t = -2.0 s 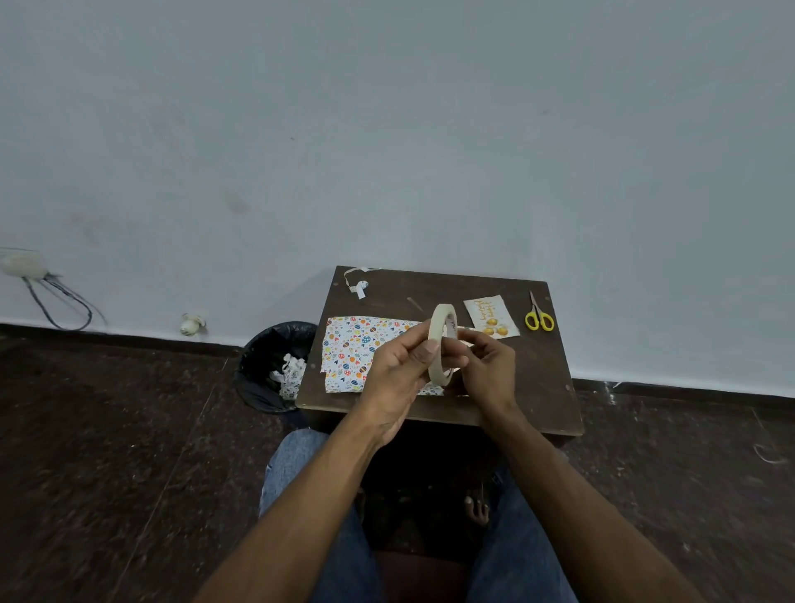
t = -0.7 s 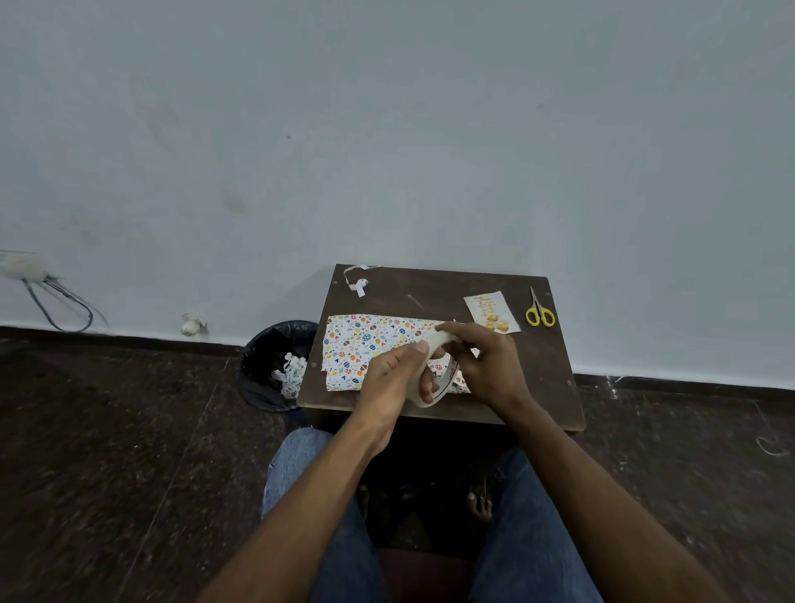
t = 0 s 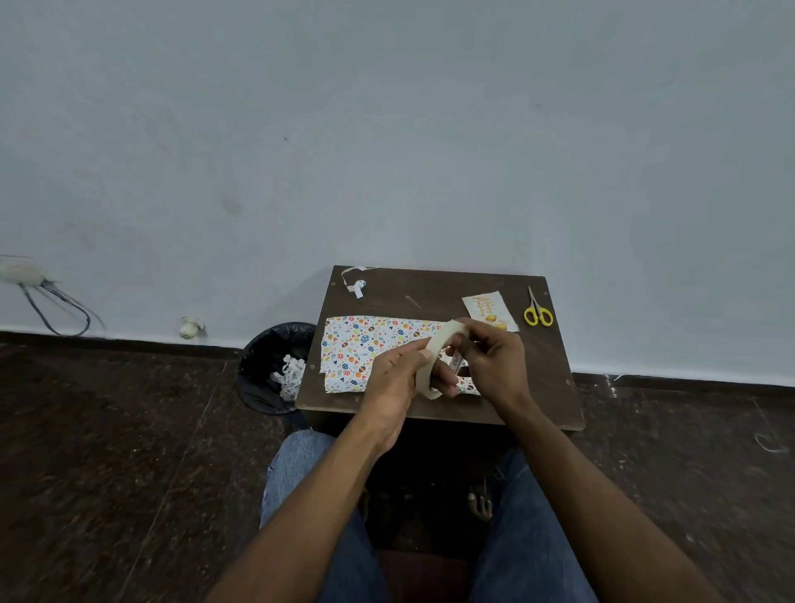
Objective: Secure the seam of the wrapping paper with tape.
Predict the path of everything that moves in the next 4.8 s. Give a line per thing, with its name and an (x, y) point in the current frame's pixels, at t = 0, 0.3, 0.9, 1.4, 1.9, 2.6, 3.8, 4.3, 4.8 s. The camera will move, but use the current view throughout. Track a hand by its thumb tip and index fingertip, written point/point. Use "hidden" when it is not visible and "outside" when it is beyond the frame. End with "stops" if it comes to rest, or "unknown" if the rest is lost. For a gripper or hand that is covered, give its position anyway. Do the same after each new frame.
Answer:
left hand: (430, 352)/(452, 347) (428, 357)/(449, 345) (430, 360)/(454, 348) (430, 356)/(445, 350) (427, 343)/(446, 353) (417, 349)/(439, 355) (421, 371)/(448, 355) (423, 368)/(449, 350) (420, 385)/(451, 365)
right hand: (454, 340)/(448, 327) (452, 340)/(445, 329) (451, 343)/(443, 336) (450, 341)/(443, 339) (447, 343)/(439, 343) (445, 348)/(437, 343) (451, 348)/(445, 343) (449, 348)/(445, 341) (451, 346)/(445, 335)

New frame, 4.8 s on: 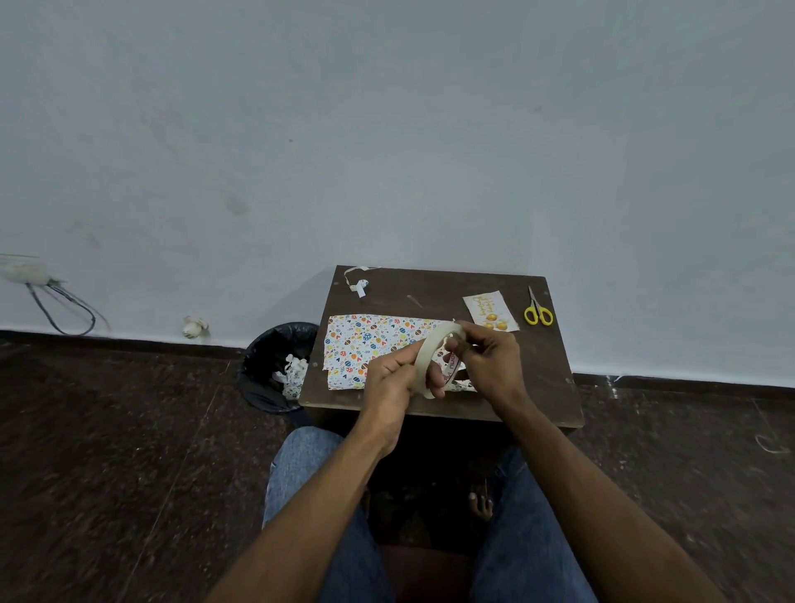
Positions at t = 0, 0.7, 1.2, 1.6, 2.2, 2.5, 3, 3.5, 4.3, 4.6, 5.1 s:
roll of clear tape: (440, 361) (444, 364) (447, 367) (449, 363) (454, 369) (457, 366) (453, 369) (451, 368) (450, 368) stops
left hand: (421, 379)/(452, 359) (422, 363)/(436, 349) (419, 361)/(426, 357) (417, 356)/(419, 348) (420, 368)/(412, 369) (427, 356)/(432, 345) (426, 354)/(428, 353) (430, 357)/(442, 363) (426, 354)/(441, 364) (427, 357)/(437, 358) (426, 367)/(440, 358)
right hand: (452, 342)/(446, 331) (452, 346)/(444, 338) (460, 347)/(453, 336) (465, 348)/(458, 338) (465, 352)/(458, 341) (469, 352)/(459, 344) (465, 353)/(460, 345) (459, 349)/(457, 341) stops

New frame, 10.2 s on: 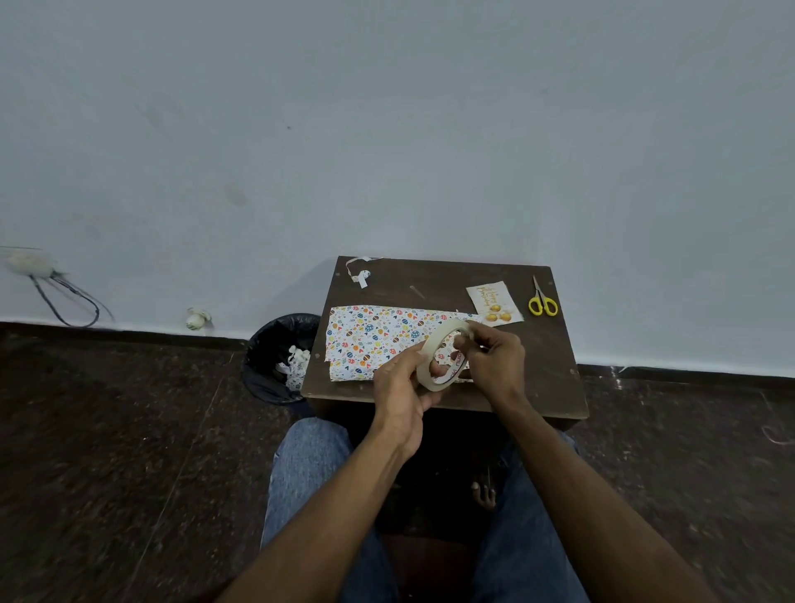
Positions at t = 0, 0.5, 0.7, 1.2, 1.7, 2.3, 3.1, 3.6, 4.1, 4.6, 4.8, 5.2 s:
left hand: (425, 360)/(439, 346) (427, 338)/(435, 339) (439, 343)/(439, 351) (426, 363)/(438, 355) (423, 369)/(442, 352) (422, 379)/(445, 360) (423, 376)/(440, 364) (425, 370)/(433, 366) (428, 373)/(440, 364) (427, 367)/(435, 367) (424, 365)/(436, 360) (414, 342)/(416, 331)
right hand: (459, 340)/(458, 327) (439, 349)/(437, 303) (435, 352)/(425, 336) (437, 363)/(436, 350) (440, 366)/(437, 355) (445, 369)/(440, 357) (445, 373)/(438, 361) (437, 372)/(433, 361) (439, 373)/(436, 360) (437, 374)/(433, 362) (439, 372)/(433, 359) (422, 360)/(427, 344)

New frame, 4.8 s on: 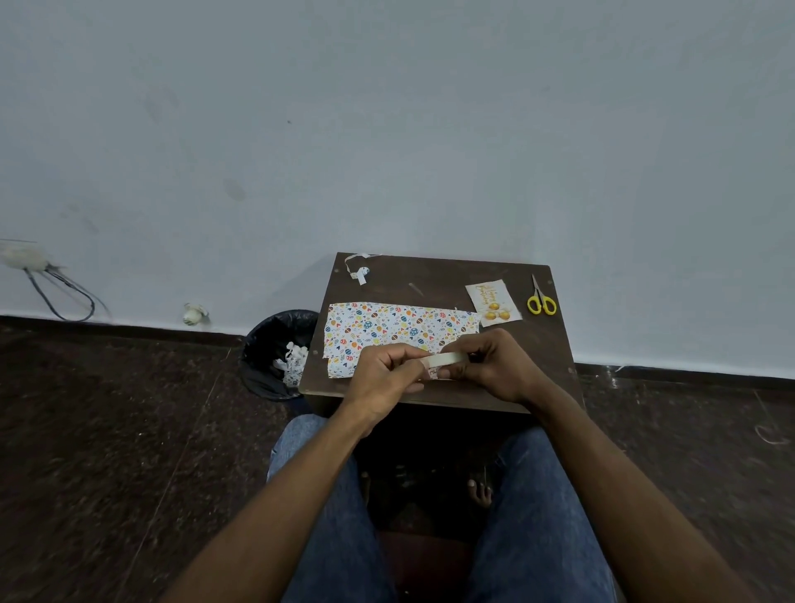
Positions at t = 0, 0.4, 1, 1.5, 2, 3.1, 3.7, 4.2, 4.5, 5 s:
roll of clear tape: (443, 361) (439, 349) (434, 343) (434, 345) (433, 344) (443, 340) (438, 344) (434, 344) stops
left hand: (423, 362)/(435, 358) (413, 340)/(415, 329) (418, 333)/(433, 337) (409, 347)/(414, 361) (413, 349)/(429, 344) (409, 337)/(415, 341) (415, 336)/(421, 339) (415, 329)/(423, 337) (413, 337)/(429, 339) (413, 349)/(428, 345)
right hand: (438, 370)/(432, 357) (421, 357)/(427, 342) (410, 375)/(417, 376) (410, 378)/(421, 378) (411, 378)/(417, 372) (421, 371)/(430, 372) (416, 377)/(432, 380) (412, 379)/(419, 376) stops

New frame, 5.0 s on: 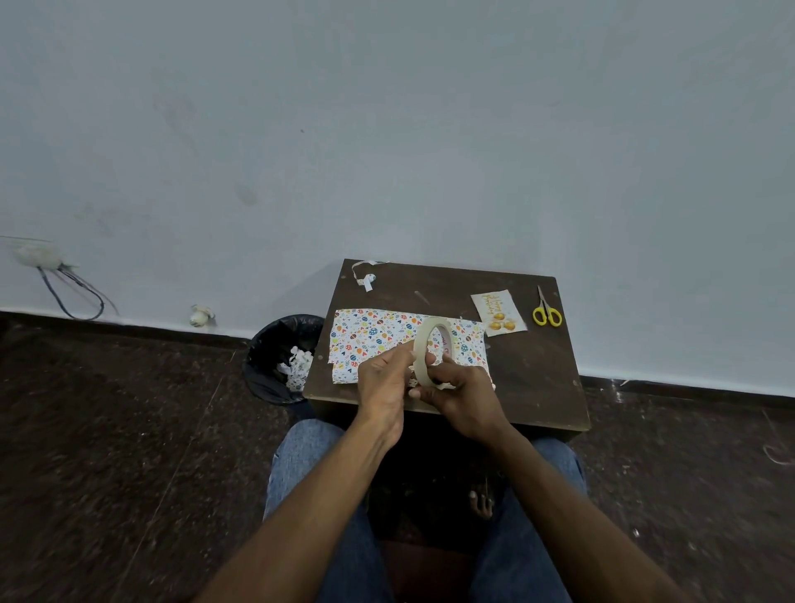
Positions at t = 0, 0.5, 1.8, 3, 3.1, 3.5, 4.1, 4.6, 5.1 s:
roll of clear tape: (435, 353) (433, 352) (448, 352) (451, 354) (453, 353) (453, 351) (451, 351) (450, 349) (441, 353)
left hand: (417, 357)/(432, 353) (415, 364)/(435, 354) (416, 375)/(419, 374) (418, 370)/(418, 374) (423, 367)/(420, 371) (415, 346)/(419, 352) (417, 358)/(420, 363) (415, 345)/(423, 354) (417, 344)/(427, 357)
right hand: (412, 386)/(423, 382) (410, 386)/(417, 382) (450, 400)/(445, 389) (449, 404)/(451, 396) (447, 403)/(449, 395) (438, 386)/(445, 387) (444, 385)/(443, 373) (430, 378)/(442, 386) (421, 384)/(435, 391)

